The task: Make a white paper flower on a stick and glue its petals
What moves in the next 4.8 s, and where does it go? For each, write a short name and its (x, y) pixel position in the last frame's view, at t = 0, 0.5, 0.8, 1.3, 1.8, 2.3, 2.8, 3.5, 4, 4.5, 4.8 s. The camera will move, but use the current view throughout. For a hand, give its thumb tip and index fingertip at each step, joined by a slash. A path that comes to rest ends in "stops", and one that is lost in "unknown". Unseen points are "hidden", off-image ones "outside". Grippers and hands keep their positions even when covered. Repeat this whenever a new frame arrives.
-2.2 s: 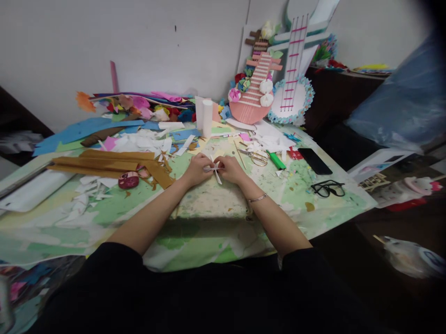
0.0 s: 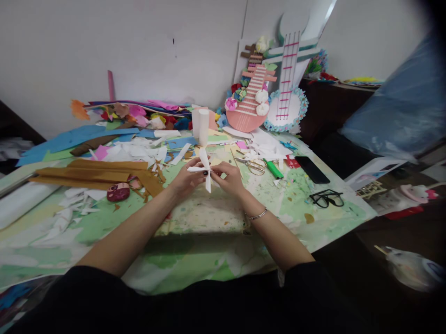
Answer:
white paper flower: (208, 171) (207, 170) (206, 169) (207, 168) (204, 165) stops
gold-handled scissors: (252, 165) (252, 165) (252, 165) (250, 165) (250, 158) (254, 153) (227, 166) (224, 174) stops
left hand: (207, 173)/(207, 157) (207, 173)/(207, 166) (205, 171)/(207, 167) (205, 169)/(206, 166) (202, 167)/(203, 162) (202, 166)/(203, 162) (200, 165)/(200, 161) (203, 168)/(203, 164) stops
right hand: (211, 171)/(208, 173) (210, 171)/(208, 173) (211, 171)/(210, 174) (257, 165)/(255, 162) (253, 168)/(254, 158) (253, 158)/(255, 151) (230, 172)/(227, 164) (224, 181)/(221, 171) stops

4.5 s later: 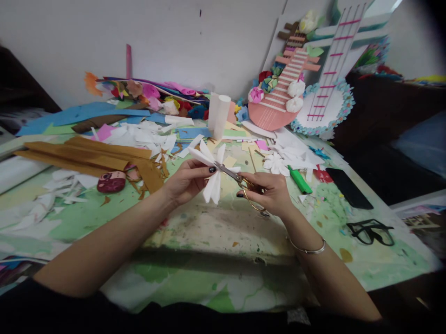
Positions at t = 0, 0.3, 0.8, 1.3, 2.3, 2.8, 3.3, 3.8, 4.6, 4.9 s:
white paper flower: (216, 167) (216, 167) (216, 164) (218, 169) (219, 169) (219, 168) (224, 176) (231, 183) (234, 184) (235, 184)
gold-handled scissors: (242, 182) (242, 181) (245, 180) (239, 183) (239, 182) (275, 164) (258, 173) stops
left hand: (217, 171)/(217, 164) (216, 172)/(216, 164) (214, 168)/(213, 161) (215, 174)/(215, 164) (216, 175)/(215, 165) (216, 174)/(216, 165) (223, 179)/(219, 175) (231, 190)/(227, 183) (233, 190)/(228, 184) (216, 171)/(229, 176)
right hand: (239, 193)/(236, 176) (239, 193)/(237, 178) (241, 192)/(244, 181) (234, 195)/(238, 183) (235, 194)/(235, 180) (264, 168)/(266, 163) (262, 172)/(258, 172) (238, 185)/(234, 187) (241, 189)/(239, 192) (242, 186)/(241, 192)

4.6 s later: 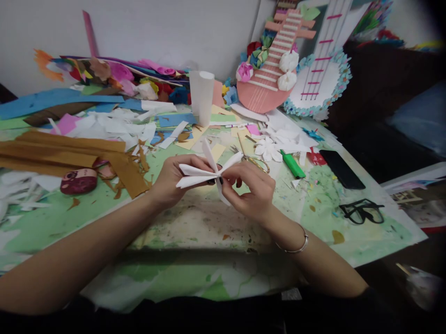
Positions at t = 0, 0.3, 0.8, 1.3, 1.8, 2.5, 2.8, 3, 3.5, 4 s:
white paper flower: (217, 174) (218, 175) (213, 180) (212, 187) (213, 189) (216, 185) (217, 183) (218, 184) (218, 188) (218, 190)
left hand: (216, 181)/(211, 175) (192, 161)/(211, 166) (210, 175)/(215, 177) (208, 180)/(212, 182) (210, 180)/(212, 182) (207, 179)/(212, 182) (209, 177)/(214, 179) (212, 180)/(217, 182) (214, 182)/(215, 184) (214, 180)/(212, 183)

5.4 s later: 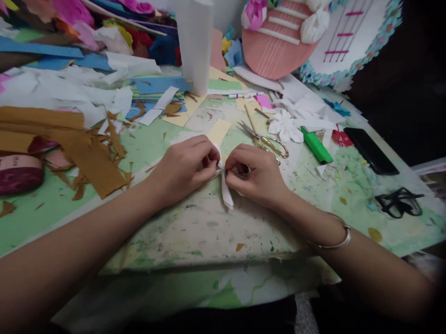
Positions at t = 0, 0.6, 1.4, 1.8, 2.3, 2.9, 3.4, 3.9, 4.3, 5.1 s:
white paper flower: (223, 176) (223, 170) (216, 138) (209, 133) (212, 140) (203, 165) (204, 167) (204, 168) (213, 144) (200, 140)
thin wooden stick: (251, 122) (251, 122) (251, 122) (251, 122) (251, 122) (251, 122) (247, 119) outside (235, 106) (229, 108)
left hand: (215, 161)/(216, 163) (221, 167)/(210, 164) (207, 137)/(208, 142) (201, 132)/(201, 139) (203, 141)/(208, 144) (206, 153)/(201, 158) (191, 137)/(196, 136) (202, 154)/(198, 160) (207, 130)/(202, 132) (199, 129)/(210, 125)
right hand: (233, 172)/(231, 176) (236, 169)/(233, 170) (225, 130)/(216, 139) (215, 157)/(215, 140) (236, 148)/(219, 148) unknown

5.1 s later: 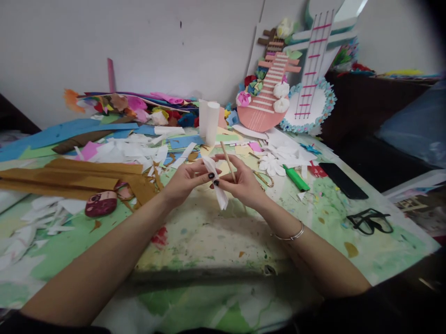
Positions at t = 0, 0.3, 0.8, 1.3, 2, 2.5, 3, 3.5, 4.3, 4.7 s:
white paper flower: (215, 181) (215, 182) (213, 185) (215, 183) (218, 184) (217, 178) (219, 174) (220, 174) (226, 171) (229, 171)
thin wooden stick: (229, 165) (226, 166) (229, 166) (232, 167) (229, 168) (224, 175) (221, 176) (218, 175) (219, 175) (216, 184)
left hand: (215, 175)/(220, 172) (214, 177)/(217, 175) (213, 179)/(213, 176) (201, 163)/(203, 155) (207, 171)/(209, 162) (205, 171)/(203, 165) (204, 172)/(206, 166) (210, 175)/(208, 168) (217, 181)/(215, 186) (215, 179)/(211, 187)
right hand: (213, 180)/(214, 160) (216, 181)/(209, 171) (211, 186)/(214, 176) (212, 184)/(215, 174) (214, 182)/(217, 181) (216, 179)/(213, 173) (220, 178)/(215, 177) (218, 178)/(213, 172) stops

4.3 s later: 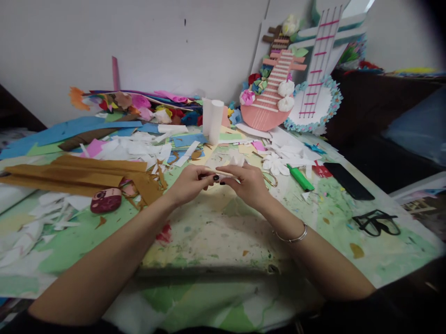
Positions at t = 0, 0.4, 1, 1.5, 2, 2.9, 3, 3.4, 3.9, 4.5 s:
white paper flower: (230, 170) (234, 170) (227, 182) (222, 185) (209, 176) (219, 175) (220, 179) (217, 179) (218, 181) (222, 185)
thin wooden stick: (223, 173) (221, 183) (236, 161) (235, 166) (224, 177) (235, 162) (227, 164) (223, 163) (224, 165) (223, 167)
left hand: (221, 179)/(219, 184) (219, 178)/(215, 186) (211, 159)/(213, 173) (228, 184)/(233, 184) (211, 170)/(215, 172) (224, 177)/(223, 174) (225, 179)/(221, 176) (222, 183)/(223, 182) (219, 182)/(219, 162) (219, 184)/(222, 176)
right hand: (222, 177)/(216, 170) (226, 176)/(216, 172) (226, 174)/(221, 157) (222, 178)/(228, 174) (214, 184)/(223, 190) (221, 176)/(229, 175) (217, 183)/(226, 179) (220, 184)/(223, 178) (219, 181)/(223, 178) (220, 187)/(219, 174)

